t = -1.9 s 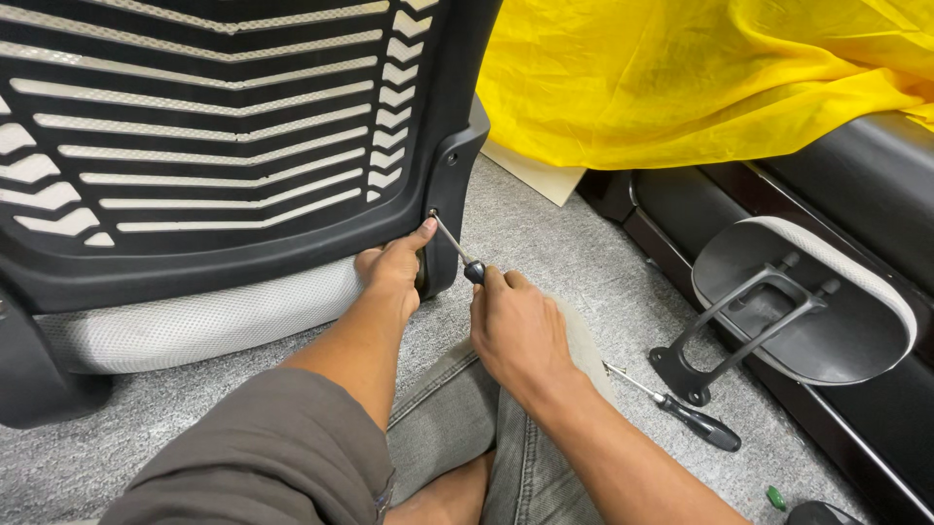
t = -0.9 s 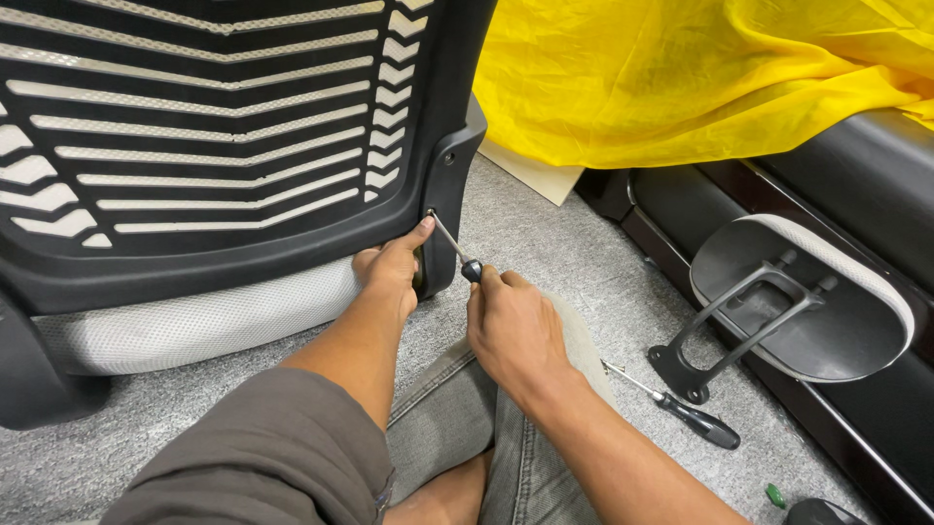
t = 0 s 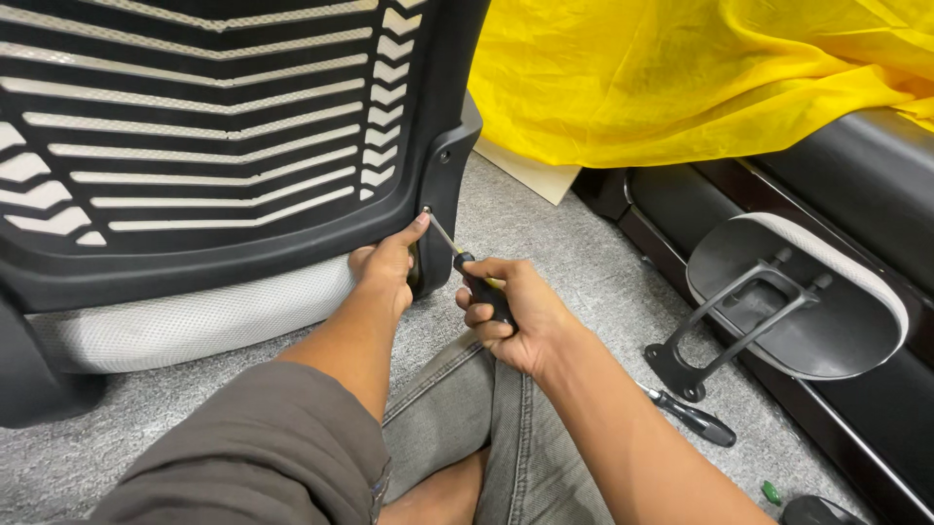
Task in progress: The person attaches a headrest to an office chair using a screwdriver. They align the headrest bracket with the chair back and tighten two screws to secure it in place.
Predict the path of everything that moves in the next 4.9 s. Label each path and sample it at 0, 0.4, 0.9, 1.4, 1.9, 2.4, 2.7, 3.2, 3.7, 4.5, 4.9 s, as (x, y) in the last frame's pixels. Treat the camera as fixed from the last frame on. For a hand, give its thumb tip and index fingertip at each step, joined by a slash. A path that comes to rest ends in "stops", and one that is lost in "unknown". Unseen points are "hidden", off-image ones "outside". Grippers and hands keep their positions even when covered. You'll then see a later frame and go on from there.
right hand: (475, 269)/(475, 279) (470, 288)/(473, 291) (469, 275)/(478, 301) (475, 269)/(455, 281) (478, 280)/(484, 286) (475, 275)/(477, 285) (479, 264)/(472, 276) (474, 274)/(477, 270) (468, 269)/(467, 281) (477, 269)/(488, 259) (474, 270)/(474, 283)

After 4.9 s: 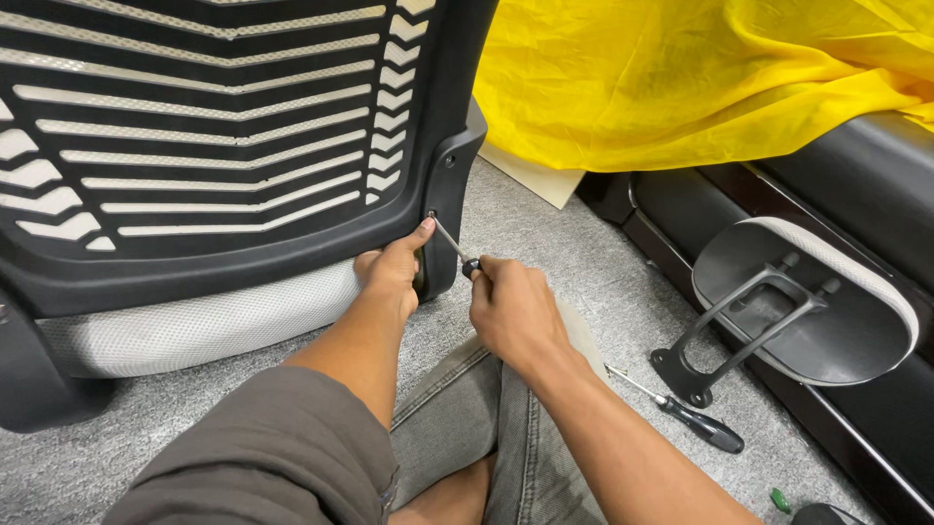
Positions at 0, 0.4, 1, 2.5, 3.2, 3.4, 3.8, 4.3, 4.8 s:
black-handled screwdriver: (470, 267) (467, 267) (469, 263) (477, 270) (464, 269) (469, 270) (473, 271) (537, 253) (642, 317)
left hand: (432, 223)/(413, 241) (432, 223)/(414, 241) (433, 223)/(412, 245) (434, 224)/(413, 241) (376, 208)/(390, 242) (330, 216)/(360, 253) (307, 224)/(328, 261) (304, 224)/(322, 252) (290, 233)/(310, 248)
right hand: (481, 275)/(481, 288) (471, 280)/(477, 272) (475, 276)/(479, 275) (478, 283)/(490, 279) (462, 264)/(468, 313) (467, 269)/(467, 308) (470, 277)/(465, 295) (530, 260)/(528, 265) (618, 315)/(631, 331)

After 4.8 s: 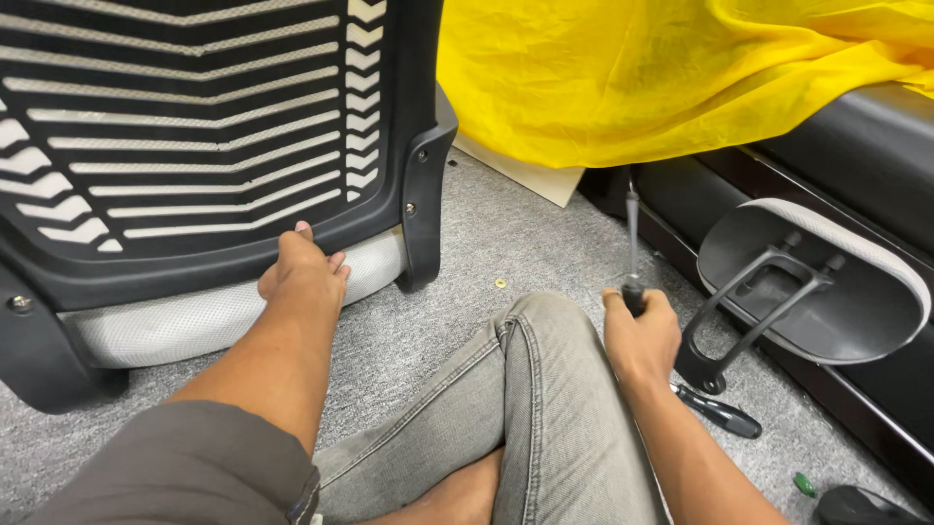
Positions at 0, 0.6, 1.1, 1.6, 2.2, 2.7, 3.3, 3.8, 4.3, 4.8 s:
black-handled screwdriver: (633, 289) (755, 356) (707, 376) (660, 368) (695, 353) (761, 340) (726, 326) (700, 262) (616, 237) (571, 229)
black and grey headrest with bracket: (795, 287) (795, 287) (795, 287) (795, 287) (795, 287) (812, 283) (773, 297) (713, 203) (564, 150) (457, 95)
small metal screw: hidden hidden hidden hidden hidden (704, 325) (670, 319) (632, 276) (548, 264) (500, 253)
left hand: (298, 234)/(318, 247) (431, 255)/(426, 263) (428, 270)/(423, 277) (567, 217)/(563, 228) (612, 245)/(607, 243) (610, 245)/(605, 243) (632, 274)/(617, 261) (634, 306)/(610, 249) (545, 296)/(517, 271) (471, 276)/(435, 261)
right hand: (609, 288)/(625, 304) (731, 339)/(784, 347) (680, 370)/(681, 372) (627, 367)/(645, 380) (660, 344)/(678, 351) (716, 329)/(729, 336) (680, 319)/(697, 317) (644, 273)/(657, 261) (554, 259)/(574, 244) (513, 244)/(514, 227)

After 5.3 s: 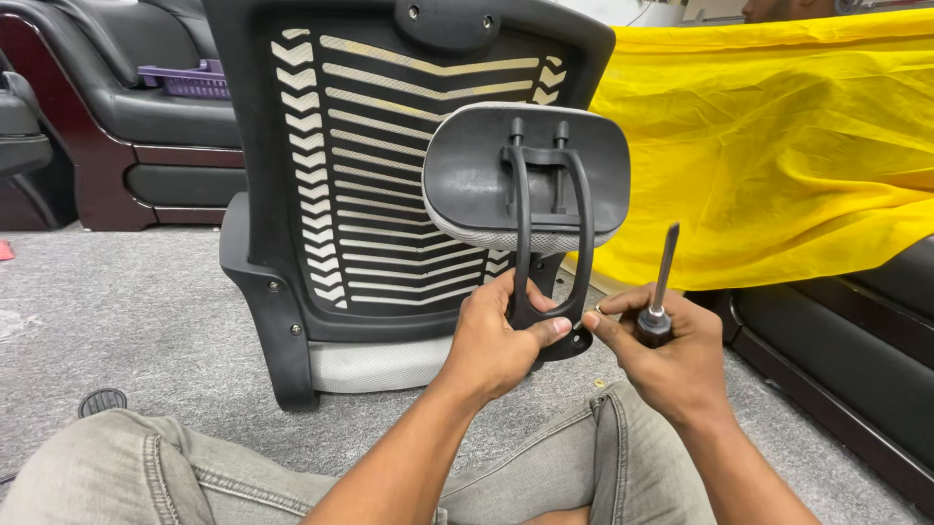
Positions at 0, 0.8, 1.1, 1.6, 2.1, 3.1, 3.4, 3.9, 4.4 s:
black-handled screwdriver: (654, 322) (618, 351) (620, 295) (601, 200) (587, 86) (561, 65) (563, 59) (569, 32) (565, 52)
black and grey headrest with bracket: (531, 194) (503, 130) (500, 92) outside outside outside outside outside outside
small metal screw: (581, 322) (569, 310) (554, 282) (534, 190) (522, 81) (503, 51) (505, 46) (512, 22) (507, 15)
left hand: (566, 328)/(542, 315) (559, 301)/(529, 293) (541, 274)/(514, 267) (523, 178)/(489, 163) (494, 68)/(465, 38) (482, 37)/(466, 9) (481, 33)/outside (485, 22)/outside (477, 16)/outside
right hand: (591, 320)/(605, 312) (570, 325)/(589, 325) (555, 294)/(567, 273) (536, 199)/(540, 184) (523, 87)/(528, 73) (505, 54)/(511, 37) (506, 50)/(512, 36) (513, 26)/(512, 28) (515, 61)/(522, 74)

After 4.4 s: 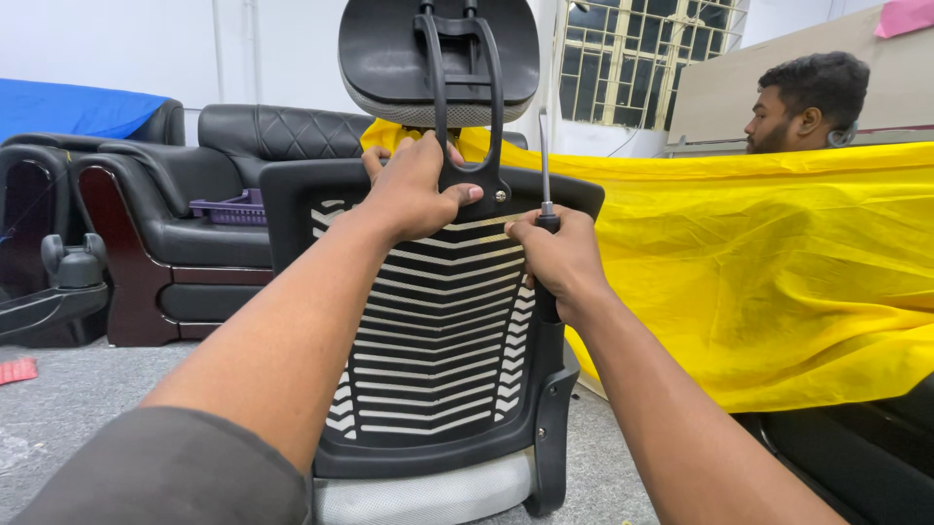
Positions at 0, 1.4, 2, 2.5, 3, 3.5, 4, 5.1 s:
black-handled screwdriver: (547, 219) (578, 230) (565, 220) (559, 230) (559, 221) (557, 209) (558, 201) (558, 211)
right hand: (508, 225)/(514, 234) (600, 245)/(608, 214) (584, 236)/(592, 206) (571, 244)/(576, 217) (569, 241)/(576, 215) (566, 218)/(580, 186) (576, 197)/(602, 182) (579, 197)/(607, 227)

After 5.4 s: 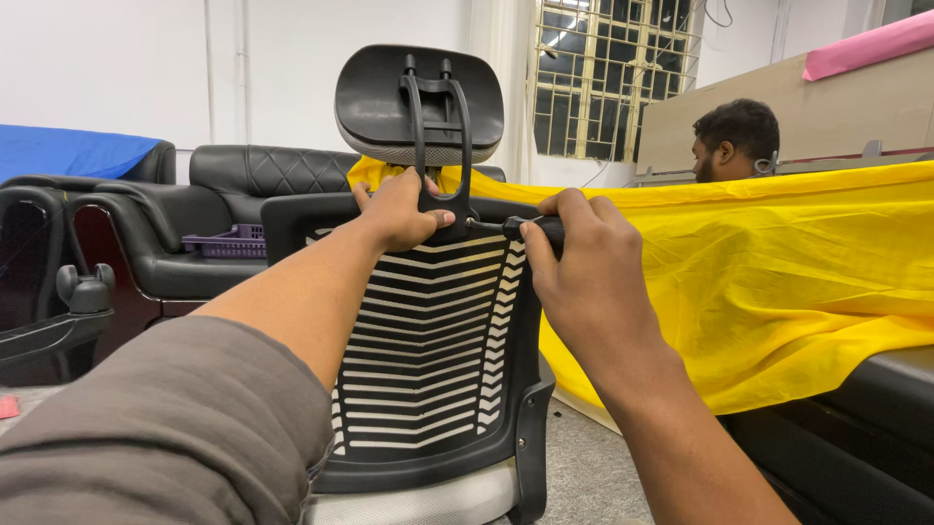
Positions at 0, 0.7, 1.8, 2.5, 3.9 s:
black and grey headrest with bracket: (423, 121) (408, 138) stops
left hand: (452, 219)/(429, 193) (471, 237)/(427, 191) stops
right hand: (529, 223)/(546, 211) (532, 228)/(545, 208) (529, 257)/(536, 233) (530, 235)/(542, 217) (514, 225)/(542, 225)

